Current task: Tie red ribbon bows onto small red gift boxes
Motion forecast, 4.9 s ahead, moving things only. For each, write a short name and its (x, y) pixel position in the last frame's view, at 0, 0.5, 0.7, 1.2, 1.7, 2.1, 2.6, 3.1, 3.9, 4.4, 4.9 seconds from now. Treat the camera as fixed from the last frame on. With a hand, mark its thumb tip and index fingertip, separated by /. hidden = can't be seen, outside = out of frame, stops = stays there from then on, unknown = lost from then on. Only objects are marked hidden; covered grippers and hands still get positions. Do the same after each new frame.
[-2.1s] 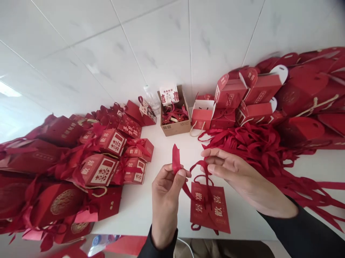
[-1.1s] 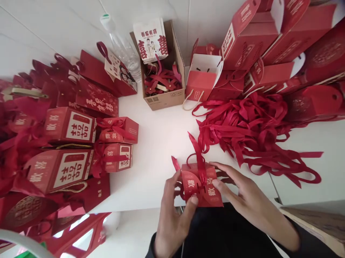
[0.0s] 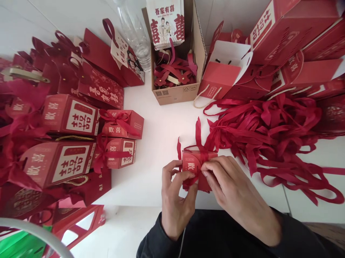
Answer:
small red gift box: (198, 170) (199, 169) (199, 170) (199, 170) (201, 172) (201, 173) (205, 175) (210, 177) (211, 179) (206, 178) (206, 177)
red ribbon: (201, 158) (201, 157) (201, 157) (202, 157) (200, 157) (202, 155) (201, 160) (197, 166) (202, 158) (199, 160) (198, 155)
left hand: (189, 179)/(194, 175) (192, 181)/(196, 178) (193, 180)/(196, 177) (193, 178)/(196, 177) (191, 177)/(194, 177) (188, 174)/(191, 175) (174, 171)/(182, 180) (169, 167)/(171, 164) (194, 175)/(188, 151) (192, 166)/(186, 165) (193, 171)/(194, 190)
right hand: (207, 171)/(202, 173) (205, 170)/(201, 173) (206, 171)/(201, 174) (205, 174)/(201, 173) (204, 156)/(205, 153) (211, 156)/(211, 157) (211, 159)/(213, 154) (226, 155)/(223, 140) (227, 153)/(216, 141) (209, 169)/(204, 164) (202, 177)/(198, 178)

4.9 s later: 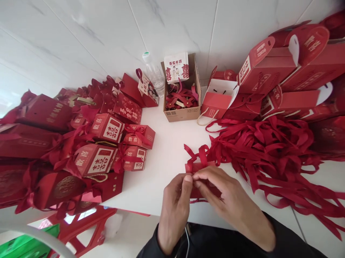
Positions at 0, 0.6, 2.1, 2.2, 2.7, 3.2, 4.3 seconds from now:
red ribbon: (196, 162) (197, 166) (197, 170) (196, 167) (197, 170) (197, 169) (198, 175)
left hand: (190, 173)/(192, 192) (192, 174)/(193, 178) (189, 165)/(187, 155) (194, 170)/(192, 155) (193, 174)/(196, 171) (190, 169)/(189, 170) (184, 177)/(187, 175)
right hand: (199, 180)/(195, 182) (209, 166)/(208, 169) (210, 172)/(206, 168) (206, 172)/(200, 164) (206, 170)/(202, 169) (214, 170)/(208, 164) (226, 184)/(217, 177)

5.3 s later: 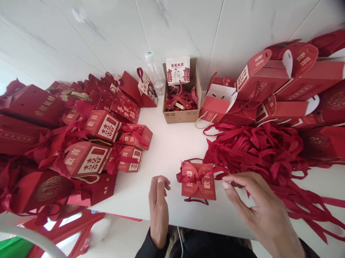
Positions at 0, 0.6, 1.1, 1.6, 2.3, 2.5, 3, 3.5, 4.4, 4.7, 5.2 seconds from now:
red ribbon: (198, 180) (195, 170) (195, 171) (195, 173) (198, 173) (198, 173) (196, 176) (196, 178) (200, 186) (198, 185) (198, 181)
left hand: (160, 177)/(168, 183) (190, 177)/(186, 172) (189, 175)/(190, 176) (186, 173)/(186, 174) (177, 172)/(176, 166) (183, 172)/(182, 166) (187, 179)/(186, 177) (195, 183)/(198, 173) (201, 188)/(205, 188) (186, 186)/(189, 183) (190, 187)/(192, 180)
right hand: (225, 184)/(223, 179) (203, 178)/(201, 180) (206, 181)/(204, 186) (211, 174)/(209, 172) (222, 170)/(222, 167) (212, 170)/(214, 162) (216, 182)/(214, 181) (206, 186)/(200, 186) (216, 199)/(201, 199) (222, 196)/(215, 191) (206, 182)/(205, 185)

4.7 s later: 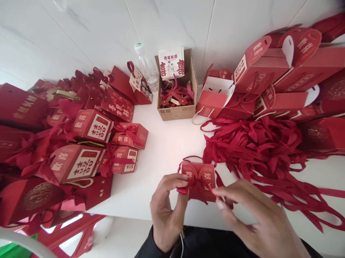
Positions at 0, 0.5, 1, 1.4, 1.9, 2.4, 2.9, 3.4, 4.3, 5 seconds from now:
small red gift box: (198, 181) (198, 180) (197, 180) (197, 181) (199, 182) (200, 180) (207, 185) (203, 180) stops
red ribbon: (196, 183) (196, 179) (197, 179) (197, 179) (198, 179) (197, 177) (200, 154) (200, 172) stops
left hand: (183, 186)/(187, 184) (188, 187)/(190, 179) (189, 186)/(193, 181) (186, 184)/(190, 183) (178, 185)/(180, 189) (169, 179)/(176, 182) (183, 133)/(183, 121) (169, 152)/(154, 136) (194, 178)/(196, 171) (180, 176)/(180, 173)
right hand: (221, 195)/(213, 190) (205, 181)/(203, 183) (208, 181)/(208, 187) (209, 181)/(208, 178) (222, 175)/(222, 174) (223, 168)/(225, 188) (213, 134)/(201, 126) (228, 144)/(234, 121) (214, 170)/(210, 169) (213, 169)/(217, 164)

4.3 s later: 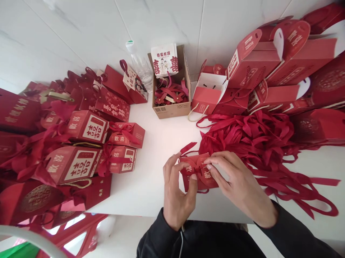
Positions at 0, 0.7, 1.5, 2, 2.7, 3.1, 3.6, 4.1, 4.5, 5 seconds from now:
small red gift box: (198, 172) (197, 173) (198, 175) (196, 176) (198, 175) (199, 176) (200, 176) stops
left hand: (190, 174)/(191, 167) (176, 173)/(176, 170) (186, 171)/(187, 165) (191, 174)/(192, 157) (183, 173)/(188, 167) (189, 171)/(193, 171) (189, 169)/(189, 172) (190, 166)/(192, 170) (194, 162)/(194, 166) (203, 166)/(203, 172)
right hand: (209, 165)/(205, 165) (208, 164)/(212, 159) (209, 170)/(204, 168) (200, 173)/(195, 175) (218, 176)/(211, 172) (219, 180)/(216, 179) (224, 181)/(221, 184) (213, 170)/(212, 163) (212, 171)/(203, 170) (205, 172)/(194, 170)

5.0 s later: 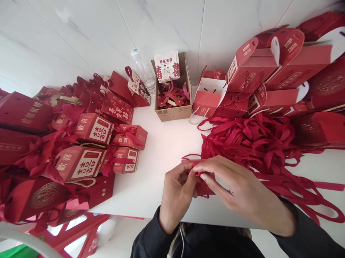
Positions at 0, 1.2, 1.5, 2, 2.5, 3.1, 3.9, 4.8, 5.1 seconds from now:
left hand: (203, 166)/(204, 173) (196, 167)/(198, 174) (192, 168)/(199, 170) (203, 173)/(200, 183) (202, 166)/(201, 170) (193, 159)/(199, 177) (198, 163)/(201, 171) (193, 161)/(194, 180) (193, 160)/(193, 179)
right hand: (205, 173)/(194, 171) (201, 176)/(191, 183) (201, 168)/(194, 173) (200, 167)/(189, 167) (201, 167)/(195, 160) (201, 163)/(198, 162) (198, 164)/(198, 168) (203, 164)/(201, 163) (202, 162)/(201, 163)

